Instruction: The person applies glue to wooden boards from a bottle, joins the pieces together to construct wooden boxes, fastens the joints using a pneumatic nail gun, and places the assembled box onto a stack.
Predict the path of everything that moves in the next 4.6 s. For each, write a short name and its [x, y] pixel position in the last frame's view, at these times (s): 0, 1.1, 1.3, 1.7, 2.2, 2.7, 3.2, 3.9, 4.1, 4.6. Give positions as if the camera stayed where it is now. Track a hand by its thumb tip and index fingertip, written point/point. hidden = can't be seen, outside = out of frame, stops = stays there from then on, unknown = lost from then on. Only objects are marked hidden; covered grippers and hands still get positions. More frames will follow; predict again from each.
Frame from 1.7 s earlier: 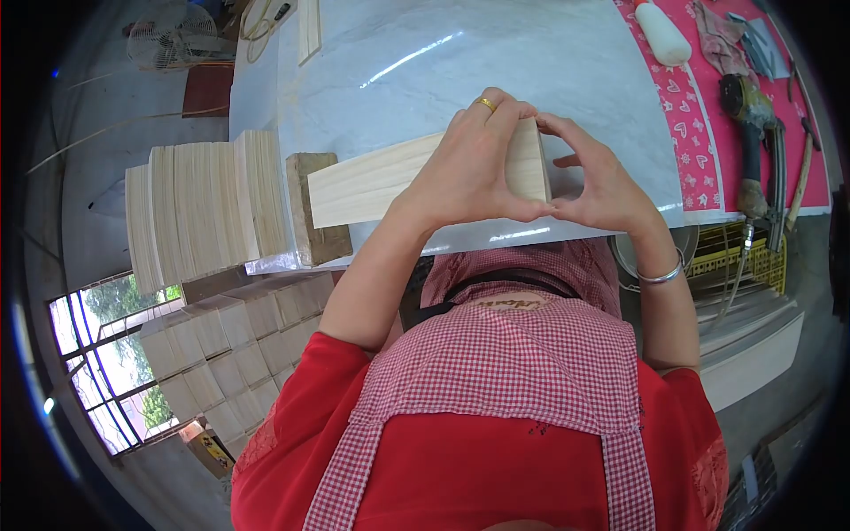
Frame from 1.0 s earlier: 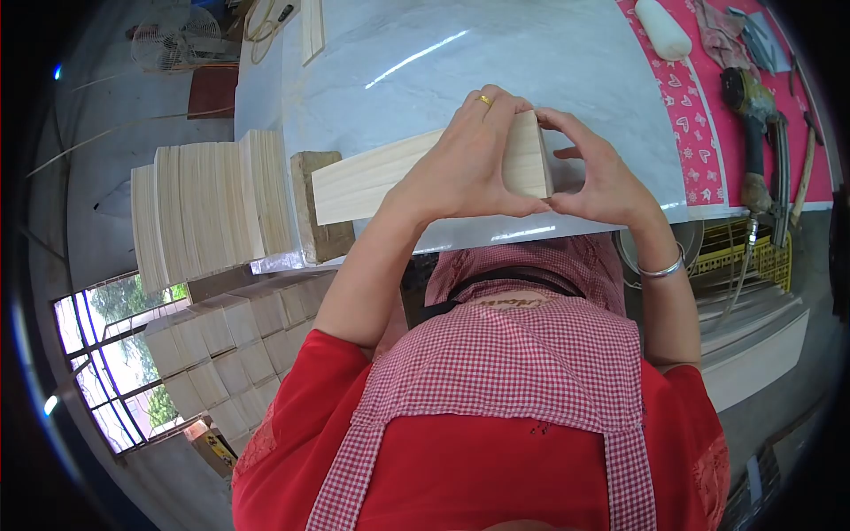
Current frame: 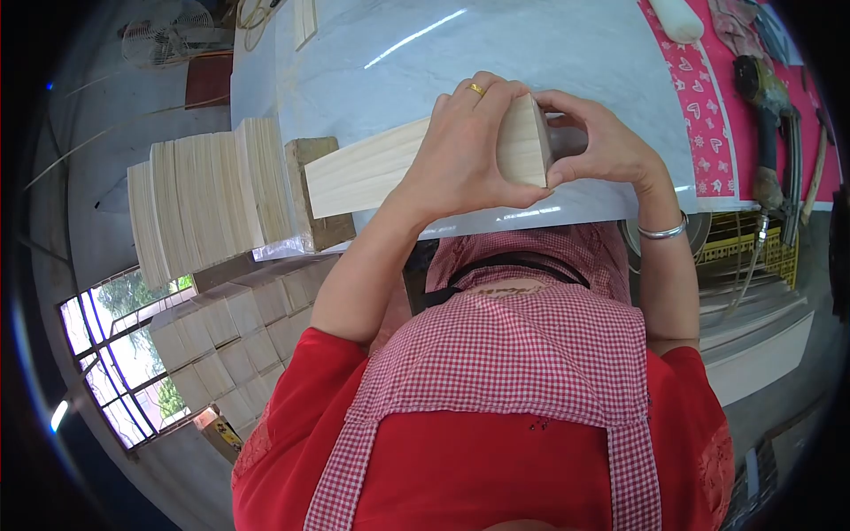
right hand: [546, 183]/[523, 105] [529, 98]/[525, 121] [532, 95]/[530, 121] [552, 128]/[534, 82] [574, 235]/[554, 179] [550, 241]/[553, 181] [550, 236]/[568, 166] [533, 240]/[553, 177] [534, 199]/[557, 131] [563, 265]/[569, 195]

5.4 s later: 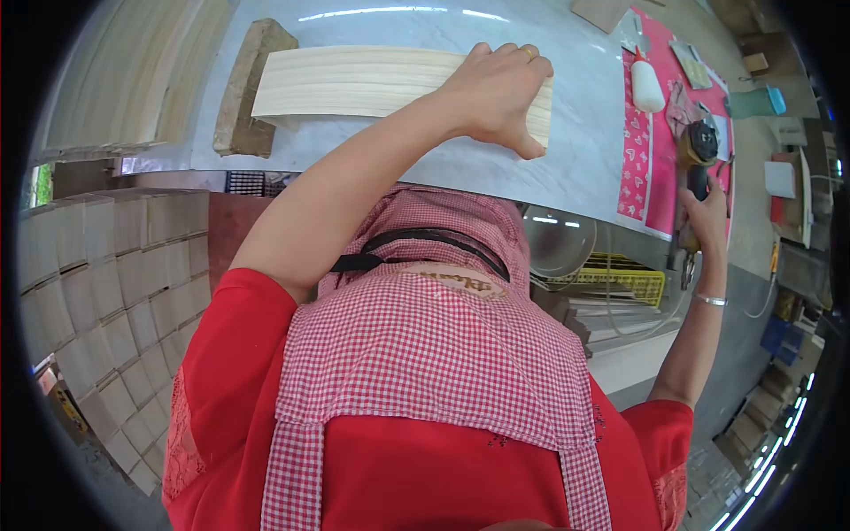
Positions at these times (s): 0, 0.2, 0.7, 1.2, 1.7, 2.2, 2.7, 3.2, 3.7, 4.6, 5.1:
yellow and black pneumatic nail gun: [695, 166] [683, 168] [651, 165] [648, 162] [644, 157] [643, 100] [640, 93] [711, 152] [718, 197] [686, 229] [649, 208]
left hand: [528, 145]/[540, 78] [527, 145]/[538, 76] [523, 145]/[542, 78] [525, 142]/[541, 79] [528, 145]/[537, 78] [529, 149]/[524, 81] [528, 150]/[526, 81] [494, 112]/[481, 38] [598, 148]/[613, 125] [608, 226]/[594, 206] [586, 264]/[568, 270]
right hand: [681, 191]/[691, 185] [673, 190]/[685, 176] [642, 201]/[654, 154] [646, 196]/[658, 154] [632, 194]/[650, 155] [632, 124]/[645, 103] [632, 117]/[640, 95] [694, 163]/[705, 160] [717, 203]/[722, 197] [710, 248]/[702, 239] [678, 210]/[664, 210]

